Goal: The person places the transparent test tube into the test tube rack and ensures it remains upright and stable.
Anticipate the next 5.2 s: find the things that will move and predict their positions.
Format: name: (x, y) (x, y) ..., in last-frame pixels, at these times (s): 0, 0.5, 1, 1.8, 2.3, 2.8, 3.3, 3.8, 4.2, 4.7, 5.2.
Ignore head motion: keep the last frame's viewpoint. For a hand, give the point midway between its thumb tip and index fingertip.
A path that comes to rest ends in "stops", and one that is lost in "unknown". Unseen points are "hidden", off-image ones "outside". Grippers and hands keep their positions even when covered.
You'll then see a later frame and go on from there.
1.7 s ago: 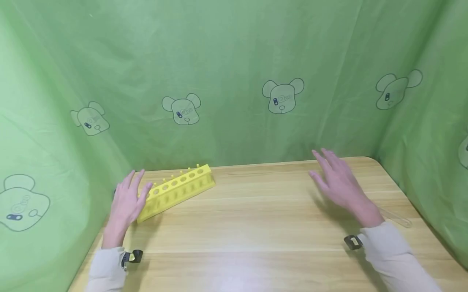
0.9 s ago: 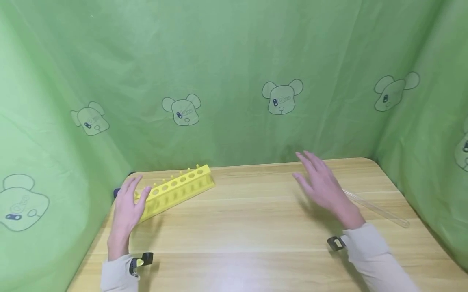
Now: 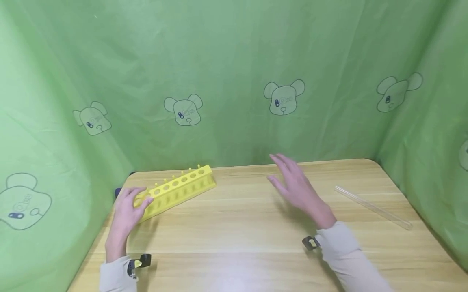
right hand: (281, 165) (272, 168) (264, 169) (252, 171) (243, 171) (236, 171) (227, 174) (222, 174) (218, 174) (214, 175) (209, 174)

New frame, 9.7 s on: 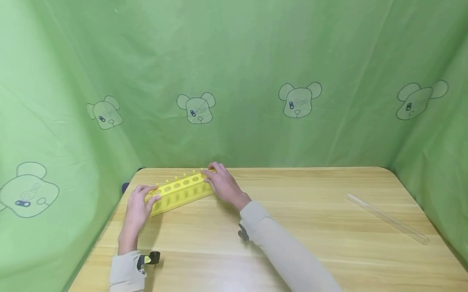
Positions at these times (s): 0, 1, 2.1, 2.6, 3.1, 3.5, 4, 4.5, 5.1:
yellow test tube rack: (184, 191) (187, 191) (190, 191) (191, 191) (194, 192) (195, 193) (197, 193) (199, 193) (201, 193)
left hand: (172, 191) (174, 190) (178, 190) (179, 189) (181, 190) (182, 189) (184, 190) (186, 190) (188, 190)
right hand: (215, 175) (218, 176) (221, 177) (223, 177) (225, 178) (226, 179) (228, 179) (230, 180) (232, 181)

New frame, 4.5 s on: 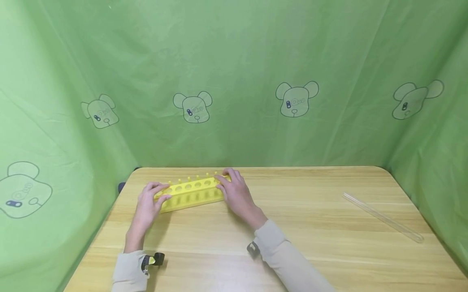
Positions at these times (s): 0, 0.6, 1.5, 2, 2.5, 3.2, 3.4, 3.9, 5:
yellow test tube rack: (195, 193) (198, 193) (201, 195) (203, 195) (206, 196) (210, 196) (211, 196) (214, 196) (218, 197)
left hand: (182, 190) (185, 190) (188, 190) (190, 191) (193, 191) (196, 191) (197, 191) (200, 191) (204, 192)
right hand: (227, 180) (229, 181) (233, 182) (235, 183) (238, 184) (242, 184) (243, 185) (247, 185) (252, 186)

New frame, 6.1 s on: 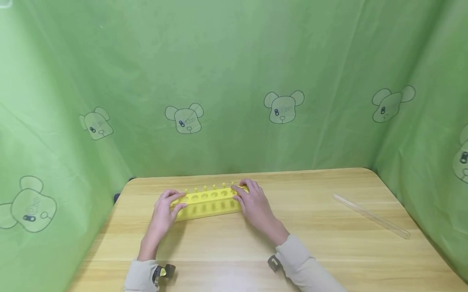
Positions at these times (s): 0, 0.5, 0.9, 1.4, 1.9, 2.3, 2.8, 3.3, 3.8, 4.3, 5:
yellow test tube rack: (212, 203) (213, 202) (213, 202) (215, 201) (220, 201) (223, 201) (228, 200) (234, 199) (240, 199) (245, 199) (252, 198)
left hand: (198, 198) (198, 199) (199, 198) (201, 197) (205, 197) (209, 196) (215, 194) (219, 194) (226, 193) (230, 192) (236, 192)
right hand: (244, 191) (244, 191) (244, 190) (246, 190) (250, 190) (254, 190) (260, 190) (265, 190) (272, 189) (277, 189) (283, 189)

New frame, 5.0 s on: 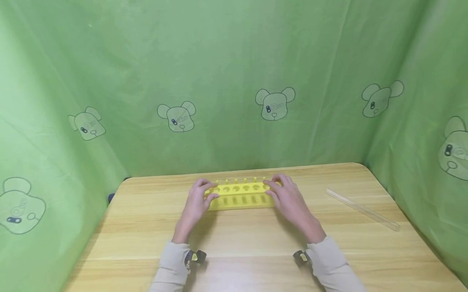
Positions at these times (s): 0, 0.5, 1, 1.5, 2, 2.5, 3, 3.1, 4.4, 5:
right hand: (276, 186) (277, 185) (278, 186) (279, 183) (287, 179) (295, 176) (302, 174) (303, 173) (313, 173) (317, 174)

